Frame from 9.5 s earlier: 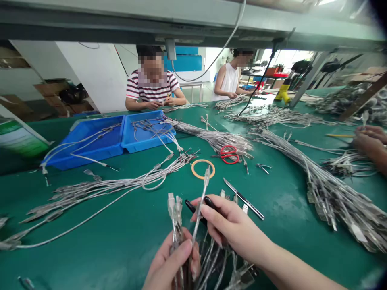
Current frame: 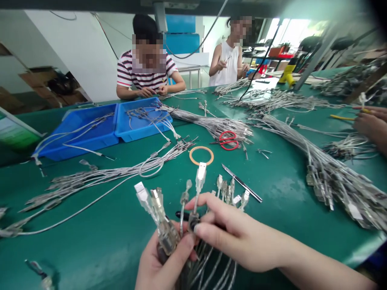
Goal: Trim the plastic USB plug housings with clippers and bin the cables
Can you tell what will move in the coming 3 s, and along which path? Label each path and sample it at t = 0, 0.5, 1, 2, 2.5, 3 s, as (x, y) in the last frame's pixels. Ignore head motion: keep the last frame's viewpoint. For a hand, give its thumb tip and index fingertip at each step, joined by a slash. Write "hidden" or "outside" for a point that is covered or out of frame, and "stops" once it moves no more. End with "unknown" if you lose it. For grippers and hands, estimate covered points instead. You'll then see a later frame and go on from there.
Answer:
bundle of silver USB cables with clear plugs: (174, 238) (177, 240) (184, 242) (186, 238) (182, 237) (178, 242)
black-handled clippers: (192, 220) (198, 210) (211, 200) (196, 205) (190, 221) (202, 204)
right hand: (194, 226)/(186, 217) (197, 209)/(198, 224) (198, 214)/(212, 214) (191, 212)/(200, 215) (197, 223)/(182, 197) (195, 218)/(198, 226)

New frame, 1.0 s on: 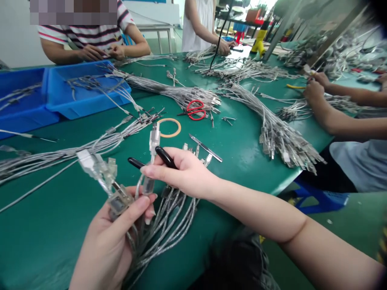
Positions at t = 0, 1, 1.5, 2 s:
black-handled clippers: (156, 162) (142, 170) (139, 187) (148, 168)
right hand: (138, 176)/(159, 175) (138, 178)/(145, 178) (146, 187)/(130, 166) (140, 182)/(142, 188)

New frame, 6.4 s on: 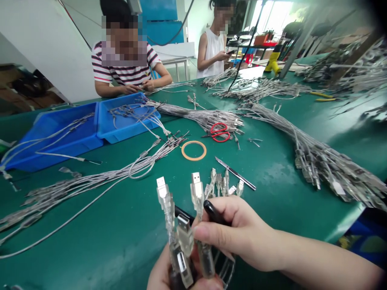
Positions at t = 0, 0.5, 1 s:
bundle of silver USB cables with clear plugs: (187, 254) (179, 253) (166, 258)
black-handled clippers: (207, 215) (207, 200) (190, 233)
right hand: (193, 234)/(197, 246) (195, 206)/(206, 221) (192, 251)/(180, 235)

